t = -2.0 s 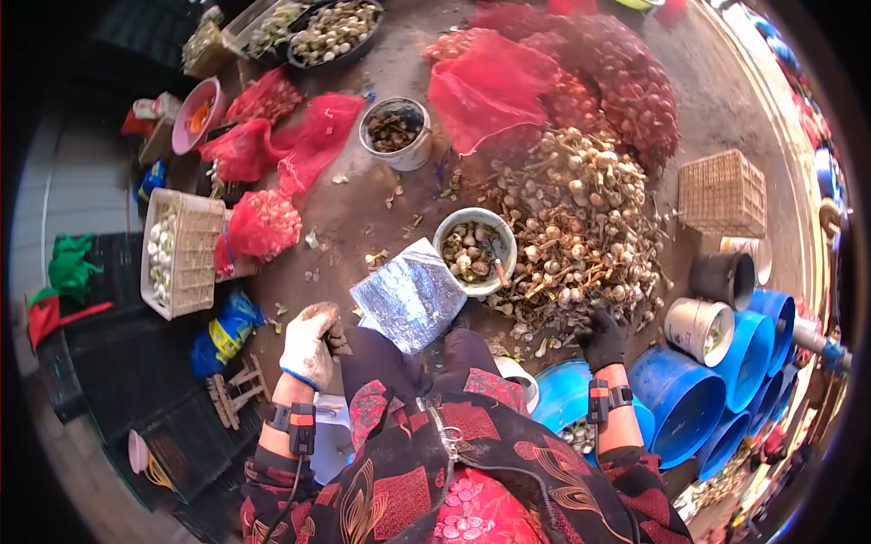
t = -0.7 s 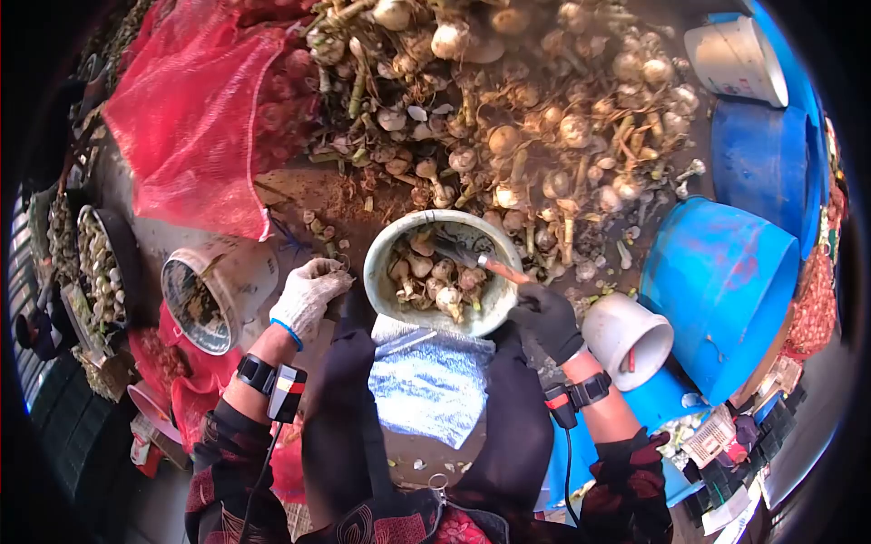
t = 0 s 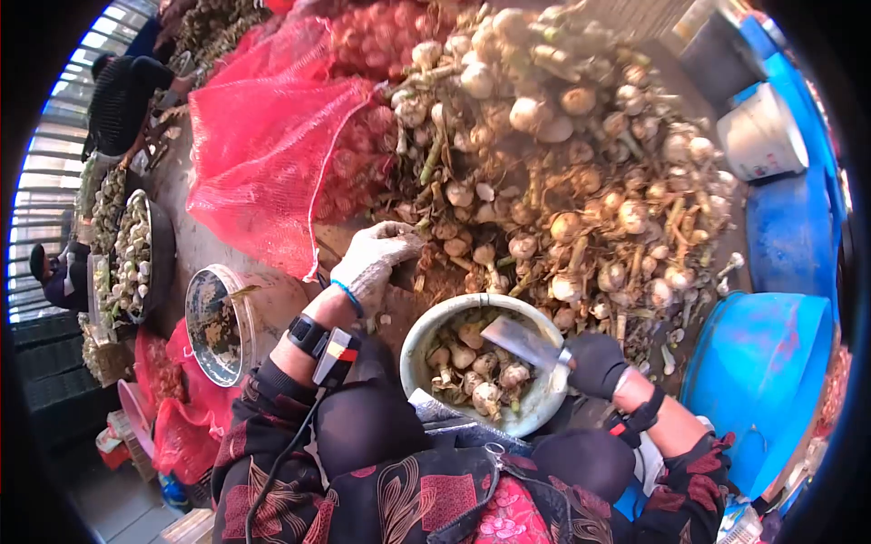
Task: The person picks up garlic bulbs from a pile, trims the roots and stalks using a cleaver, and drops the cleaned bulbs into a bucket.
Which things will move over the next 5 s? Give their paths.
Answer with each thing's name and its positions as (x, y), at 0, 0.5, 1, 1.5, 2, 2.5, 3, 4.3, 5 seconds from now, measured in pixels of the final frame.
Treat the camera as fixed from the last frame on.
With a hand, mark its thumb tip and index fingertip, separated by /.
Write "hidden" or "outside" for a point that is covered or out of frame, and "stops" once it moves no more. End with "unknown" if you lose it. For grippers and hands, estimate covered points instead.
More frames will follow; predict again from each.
cleaver with wooden handle: (525, 344) (668, 253) (783, 357) (635, 136) (605, 202) (608, 198) (548, 212) (570, 223) (554, 213)
garlic bulb with stalk: hidden hidden hidden hidden hidden hidden (490, 241) (517, 239) (501, 308)
left hand: (414, 236)/(412, 231) (414, 489)/(426, 462) outside (418, 283)/(421, 257) (451, 237)/(452, 229) (456, 227)/(450, 214) (501, 275)/(504, 223) (522, 254)/(525, 263) (511, 314)/(515, 301)
right hand: (568, 366)/(570, 355) (656, 452)/(683, 416) outside (639, 271)/(659, 237) (597, 251)/(598, 251) (598, 245)/(598, 244) (581, 282)/(598, 272) (561, 278)/(571, 277) (551, 287)/(557, 272)

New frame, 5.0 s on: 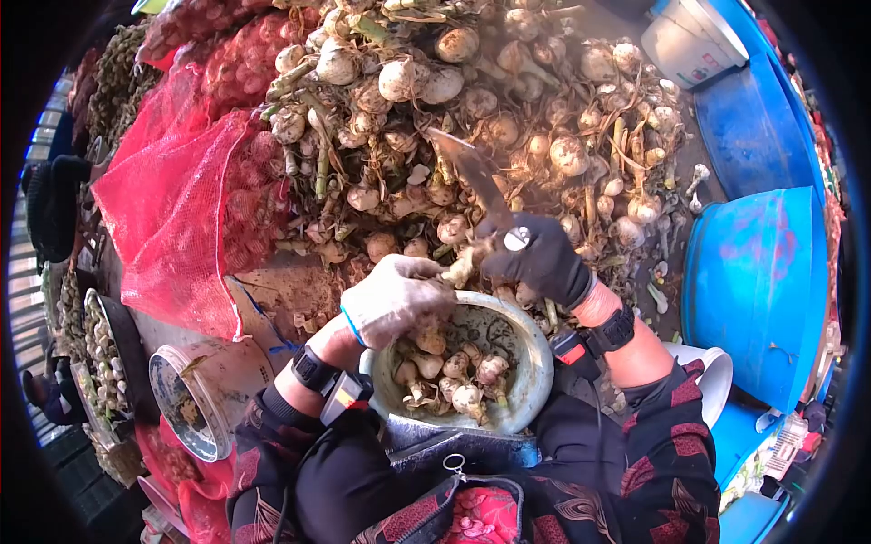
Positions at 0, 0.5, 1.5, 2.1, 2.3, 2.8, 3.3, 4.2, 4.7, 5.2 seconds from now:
cleaver with wooden handle: (476, 181) (467, 245) (476, 183) (407, 308) (411, 315) (479, 205) (459, 201) (475, 228) (458, 220) (449, 194)
garlic bulb with stalk: (430, 316) (422, 356) hidden hidden hidden hidden hidden hidden hidden hidden
garlic bulb with stalk: hidden hidden (440, 256) (418, 269) (416, 275) (384, 240) (396, 310) hidden hidden hidden
garlic bulb with stalk: (333, 250) (333, 250) (333, 250) (333, 250) (333, 250) (333, 250) (333, 250) (347, 258) (356, 263) (422, 286)
left hand: (443, 320)/(446, 301) (450, 336)/(464, 326) (414, 312)/(418, 272) (416, 325)/(421, 284) (417, 335)/(431, 302) (391, 305)/(417, 263) (409, 290)/(427, 271) (335, 223)/(324, 213) (352, 251)/(352, 239) (417, 309)/(414, 245)
right hand: (482, 273)/(486, 252) (495, 293)/(503, 285) (448, 273)/(455, 258) (471, 306)/(474, 293) (472, 309)/(476, 297) (483, 272)/(504, 265) (470, 295)/(474, 265) (492, 286)/(506, 286) (464, 294)/(473, 280) (437, 280)/(438, 276)

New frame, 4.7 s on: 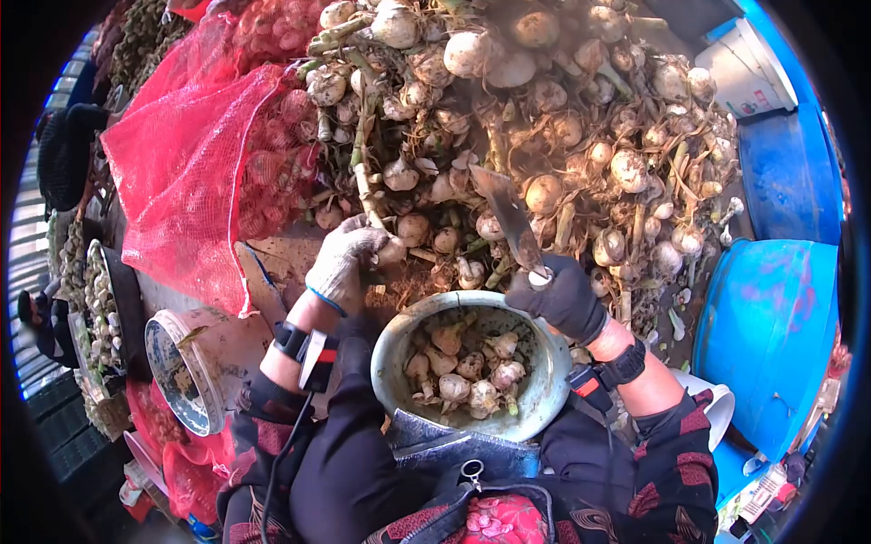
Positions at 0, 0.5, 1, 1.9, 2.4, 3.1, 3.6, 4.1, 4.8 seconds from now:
cleaver with wooden handle: (510, 220) (519, 195) (448, 307) (534, 209) (517, 197) (523, 237) (531, 230) (504, 235) (462, 326)
garlic bulb with stalk: (389, 250) (476, 297) (465, 272) (432, 227) (459, 313) hidden hidden hidden hidden
garlic bulb with stalk: (412, 228) (412, 228) (412, 228) (412, 228) (412, 228) (412, 228) (422, 224) (432, 219) (459, 276)
left hand: (386, 236)/(385, 222) (456, 315)/(466, 244) (469, 330)/(475, 269) (403, 218)/(472, 206) (463, 327)/(471, 295) (451, 337)/(456, 299) (401, 247)/(402, 233) (430, 236)/(437, 206) (459, 316)/(467, 265)
right hand: (506, 302)/(516, 288) (493, 292)/(489, 284) (509, 322)/(518, 308) (501, 317)/(508, 291) (524, 306)/(535, 293) (532, 304)/(544, 299) (531, 305)/(542, 301) (525, 303)/(541, 297) (521, 321)/(525, 309)

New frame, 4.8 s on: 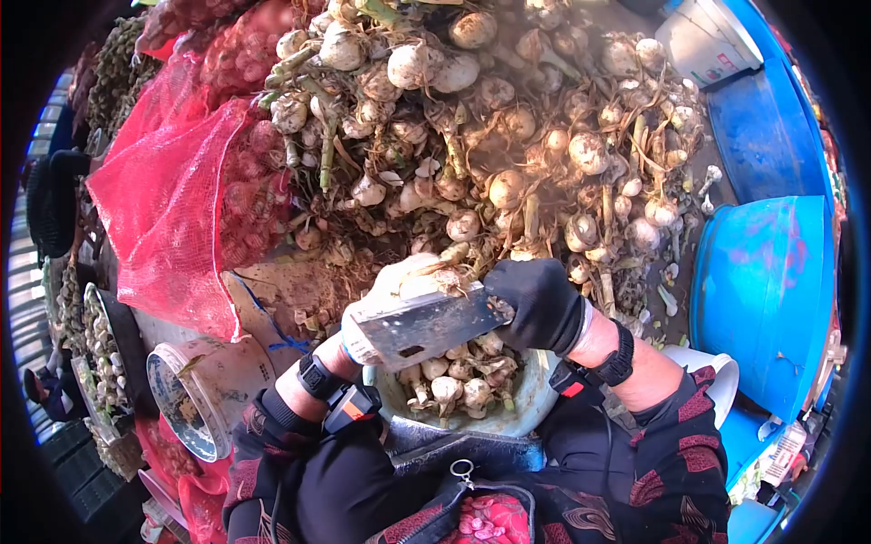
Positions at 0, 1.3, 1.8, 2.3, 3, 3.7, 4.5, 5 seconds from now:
cleaver with wooden handle: (433, 325) (481, 203) (480, 253) (481, 239) (410, 305) (501, 210) (493, 204) (497, 229)
garlic bulb with stalk: (430, 279) (435, 356) (449, 379) (471, 367) (471, 367) (471, 367) (471, 367) hidden
garlic bulb with stalk: hidden (308, 237) (308, 237) (308, 238) (417, 264) (392, 258) (430, 334) (444, 358)
left hand: (432, 317)/(435, 267) (452, 339)/(468, 318) (458, 372)/(469, 322) (331, 263)/(323, 247) (404, 325)/(403, 274) (338, 342)/(410, 308) (444, 327)/(458, 308) (422, 279)/(416, 232)
right hand: (491, 314)/(492, 302) (497, 279)/(507, 267) (511, 306)/(520, 296) (503, 302)/(514, 294) (475, 312)/(475, 296) (506, 275)/(519, 267) (503, 277)/(508, 257) (513, 292)/(525, 287)

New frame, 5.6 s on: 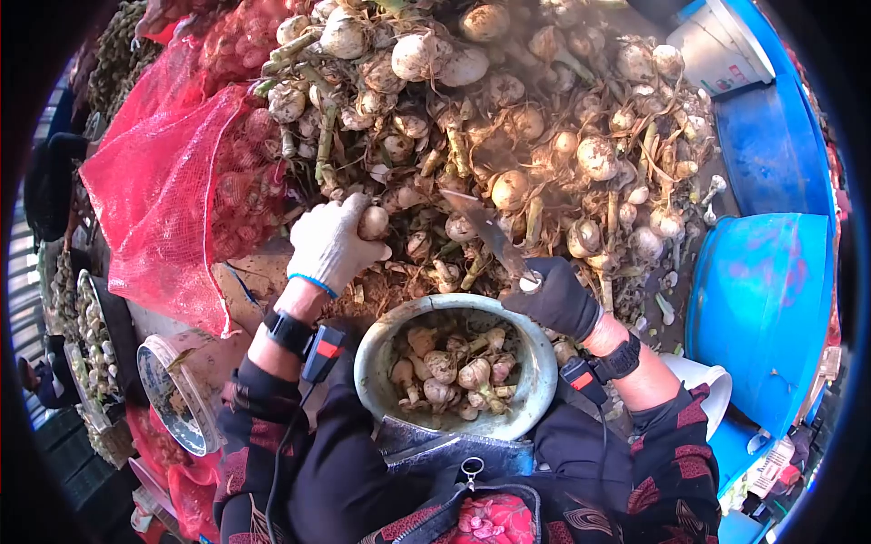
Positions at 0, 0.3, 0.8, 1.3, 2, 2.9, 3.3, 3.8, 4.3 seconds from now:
cleaver with wooden handle: (486, 233) (463, 228) (409, 308) (432, 329) (503, 194) (462, 263) (487, 226) (415, 266) (398, 331)
garlic bulb with stalk: (373, 222) (375, 238) (418, 261) (434, 282) (400, 235) (428, 339) (440, 327) hidden hidden
garlic bulb with stalk: hidden hidden hidden hidden hidden hidden hidden (366, 241) (414, 283)
left hand: (377, 251)/(357, 214) (383, 245)/(374, 201) (391, 326)/(396, 296) (414, 339)/(433, 288) (337, 237)/(438, 203) (433, 334)/(457, 306) (338, 237)/(325, 232) (371, 268)/(369, 218) (420, 302)/(419, 265)
right hand: (505, 302)/(519, 291) (483, 305)/(497, 295) (473, 311)/(486, 303) (487, 316)/(486, 305) (464, 305)/(469, 281) (497, 315)/(509, 307) (494, 298)/(505, 293) (460, 292)/(476, 283) (471, 323)/(471, 311)

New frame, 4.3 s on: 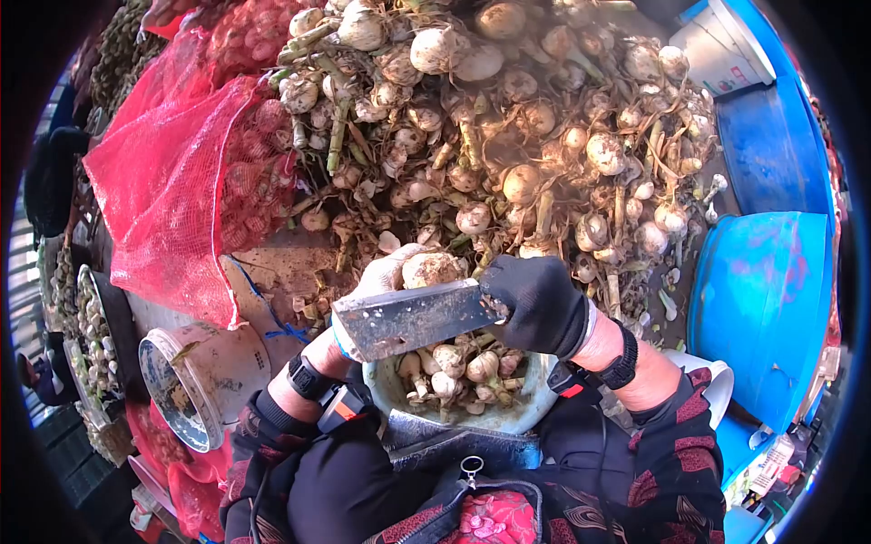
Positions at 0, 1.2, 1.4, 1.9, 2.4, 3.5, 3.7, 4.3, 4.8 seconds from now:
cleaver with wooden handle: (415, 318) (502, 189) (465, 217) (489, 226) (471, 232) (508, 196) (501, 189) (448, 251) (485, 227)
garlic bulb with stalk: (431, 271) (431, 260) (427, 264) (424, 328) hidden hidden hidden hidden hidden
garlic bulb with stalk: hidden hidden hidden hidden (362, 237) (383, 227) (396, 223) (428, 317) hidden
left hand: (438, 289)/(435, 253) (450, 265)/(459, 249) (445, 263)/(449, 258) (422, 306)/(408, 254) (377, 255)/(361, 223) (326, 229)/(429, 212) (328, 215)/(411, 188) (449, 298)/(455, 297) (327, 234)/(327, 215)
right hand: (488, 311)/(488, 298) (482, 275)/(489, 276) (477, 286)/(495, 282) (508, 284)/(525, 281) (494, 290)/(510, 283) (492, 283)/(505, 280) (467, 293)/(478, 282) (489, 304)/(501, 293) (499, 295)/(508, 285)

